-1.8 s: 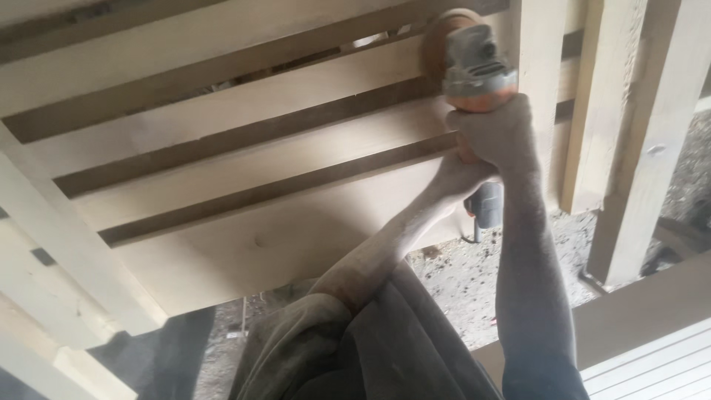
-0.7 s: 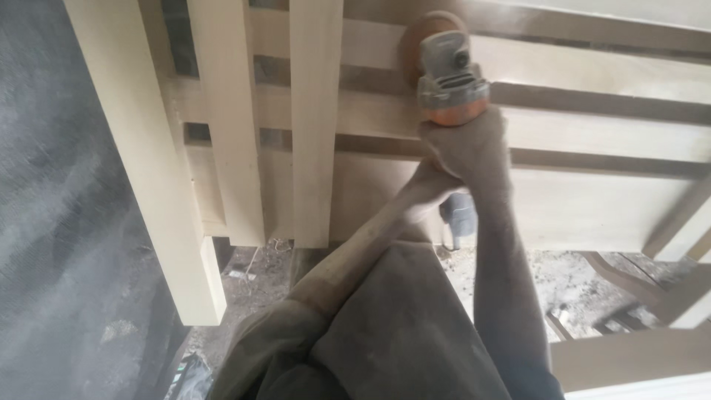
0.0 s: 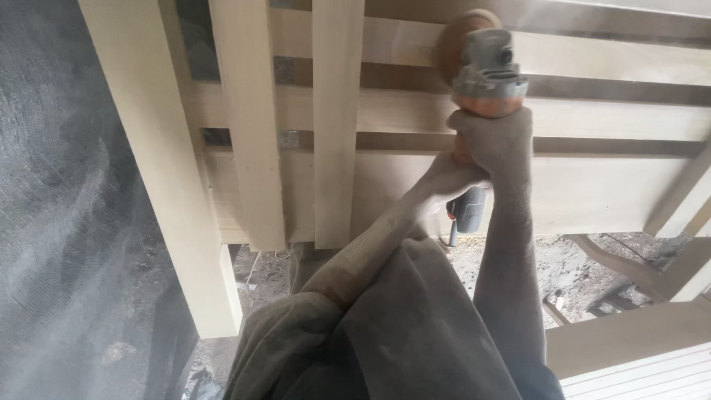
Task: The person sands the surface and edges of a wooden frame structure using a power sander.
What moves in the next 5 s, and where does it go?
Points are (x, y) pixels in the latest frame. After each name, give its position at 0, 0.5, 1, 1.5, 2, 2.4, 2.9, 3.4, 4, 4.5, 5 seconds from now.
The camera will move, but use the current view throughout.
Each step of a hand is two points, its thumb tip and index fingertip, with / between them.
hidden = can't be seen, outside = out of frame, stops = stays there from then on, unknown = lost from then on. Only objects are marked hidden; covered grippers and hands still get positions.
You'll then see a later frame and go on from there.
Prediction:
orange and gray power sander: (489, 107) (453, 107) (428, 97) (433, 101) (452, 103) (458, 105) (581, 124) (497, 110) (546, 121) outside (561, 52)
left hand: (495, 184)/(487, 177) (463, 184)/(459, 177) (443, 180)/(440, 168) (453, 180)/(448, 162) (465, 181)/(459, 169) (485, 181)/(478, 165) (579, 194)/(568, 183) (498, 187)/(493, 174) (585, 174)/(563, 150) (696, 195)/(674, 183) (572, 145)/(553, 126)
right hand: (456, 120)/(468, 117) (417, 121)/(428, 110) (400, 118)/(413, 118) (406, 118)/(419, 120) (426, 122)/(437, 121) (429, 117)/(438, 112) (558, 133)/(567, 124) (474, 122)/(481, 119) (539, 131)/(545, 122) (687, 134)/(693, 122) (543, 75)/(551, 71)

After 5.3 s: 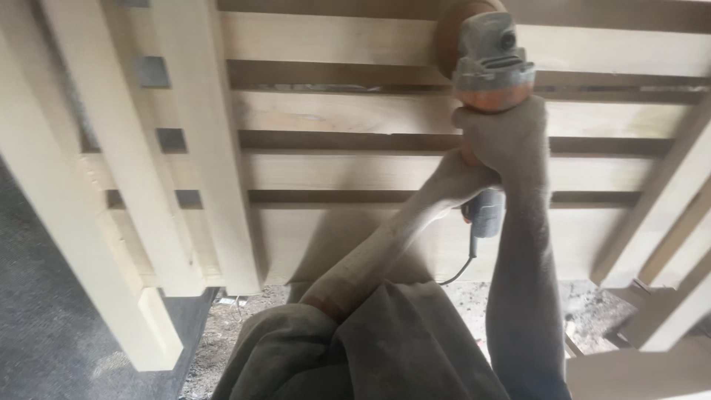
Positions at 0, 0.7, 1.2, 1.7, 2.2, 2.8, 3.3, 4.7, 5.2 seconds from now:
orange and gray power sander: (493, 99) (500, 100) (362, 83) (330, 79) (518, 103) (667, 108) (520, 103) (344, 92) (387, 100)
left hand: (512, 185)/(499, 168) (508, 192)/(503, 175) (394, 177)/(397, 160) (376, 167)/(379, 139) (530, 189)/(521, 173) (660, 194)/(641, 181) (560, 169)/(543, 147) (392, 174)/(391, 153) (430, 178)/(427, 155)
right hand: (464, 120)/(475, 115) (473, 124)/(487, 114) (326, 110)/(344, 107) (302, 108)/(319, 110) (488, 119)/(499, 117) (642, 123)/(653, 118) (507, 127)/(518, 118) (319, 119)/(330, 119) (357, 125)/(374, 123)

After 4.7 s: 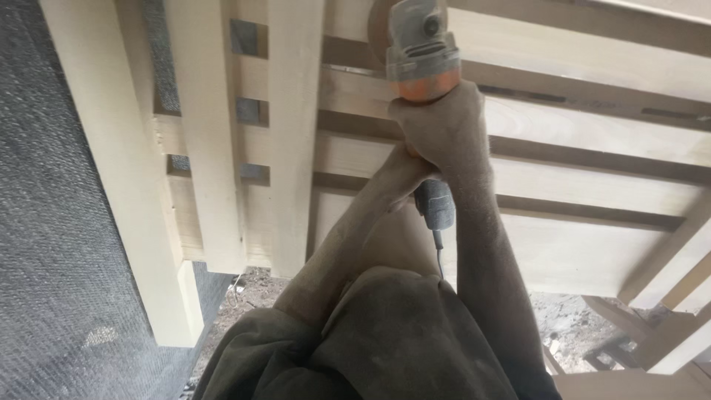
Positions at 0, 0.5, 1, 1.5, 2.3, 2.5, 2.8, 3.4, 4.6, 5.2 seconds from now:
orange and gray power sander: (427, 89) (467, 102) (626, 133) outside outside (673, 143) (586, 112) (445, 88) (417, 47) (572, 23)
left hand: (457, 175)/(453, 155) (495, 184)/(488, 161) (628, 211)/(607, 196) (709, 225)/(683, 203) (698, 230)/(679, 212) (668, 224)/(648, 204) (584, 204)/(574, 185) (454, 185)/(455, 165) (434, 157)/(433, 139) (549, 141)/(546, 137)
right hand: (405, 112)/(415, 113) (440, 122)/(455, 123) (608, 149)/(619, 150) (702, 155)/(707, 157) (695, 160)/(700, 157) (653, 156)/(661, 153) (560, 129)/(569, 132) (406, 103)/(421, 103) (382, 71)/(396, 76) (522, 38)/(542, 17)

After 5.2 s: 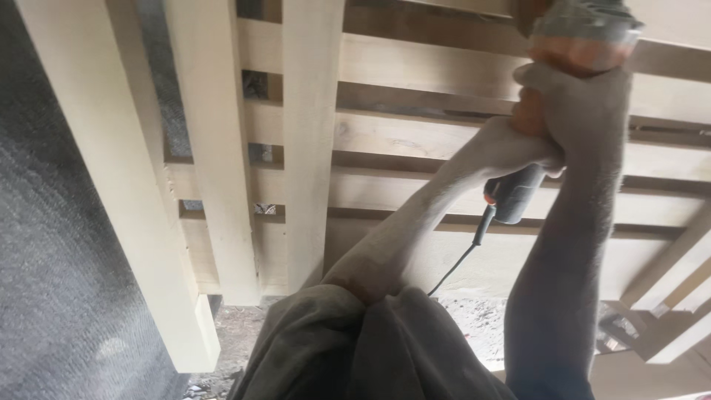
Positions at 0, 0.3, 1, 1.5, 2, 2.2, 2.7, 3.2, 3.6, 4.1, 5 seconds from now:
orange and gray power sander: (578, 58) (561, 54) (528, 42) (696, 83) outside (669, 109) (545, 49) outside outside outside (535, 18)
left hand: (555, 170)/(551, 162) (539, 169)/(536, 156) (537, 152)/(526, 141) (689, 182)/(663, 169) outside/(710, 175) (677, 176)/(653, 160) (574, 148)/(554, 133) outside/(689, 161) outside outside (552, 139)/(545, 127)
right hand: (529, 77)/(548, 52) (512, 72)/(529, 49) (487, 73)/(500, 63) (676, 101)/(686, 82) outside (674, 95)/(683, 83) (522, 81)/(536, 71) (690, 104)/(694, 84) outside outside (500, 60)/(518, 50)

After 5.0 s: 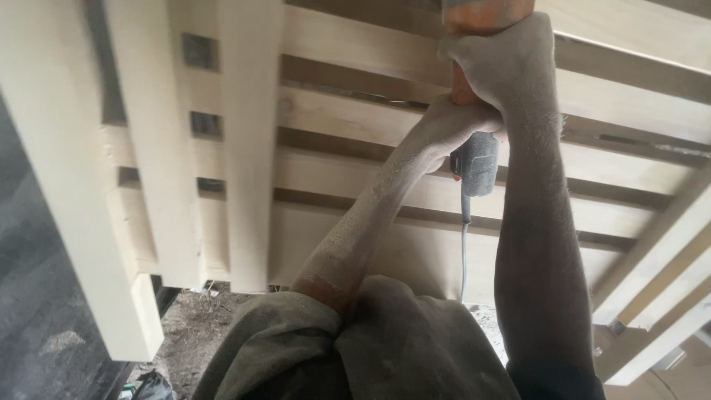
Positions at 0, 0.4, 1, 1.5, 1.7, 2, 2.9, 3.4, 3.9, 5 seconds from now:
orange and gray power sander: (485, 18) outside (380, 20) (479, 23) (523, 49) (441, 21) (699, 107) (706, 145) (553, 37) outside
left hand: (502, 137)/(498, 128) (435, 119)/(436, 114) (404, 140)/(409, 125) (477, 142)/(475, 136) (508, 162)/(503, 156) (455, 142)/(453, 126) (686, 197)/(662, 183) outside/(676, 183) (616, 75)/(588, 66) (546, 34)/(542, 29)
right hand: (452, 55)/(471, 48) (375, 34)/(400, 28) (350, 53)/(369, 49) (439, 48)/(454, 31) (477, 72)/(492, 57) (404, 49)/(429, 32) (686, 123)/(698, 106) outside outside/(574, 4) unknown

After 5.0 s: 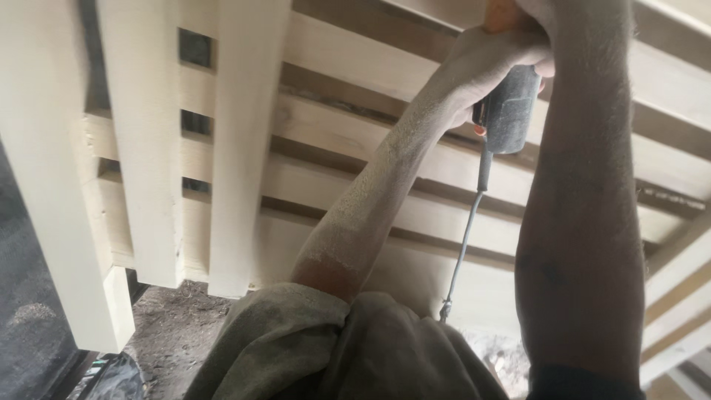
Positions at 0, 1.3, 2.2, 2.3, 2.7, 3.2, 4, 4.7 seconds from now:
orange and gray power sander: (507, 20) (536, 60) outside (708, 145) (656, 57) outside (710, 117) (695, 90)
left hand: (548, 77)/(545, 70) (588, 116)/(578, 105) outside/(692, 187) outside/(687, 182) (655, 163)/(630, 155) outside outside/(709, 165) outside/(694, 149)

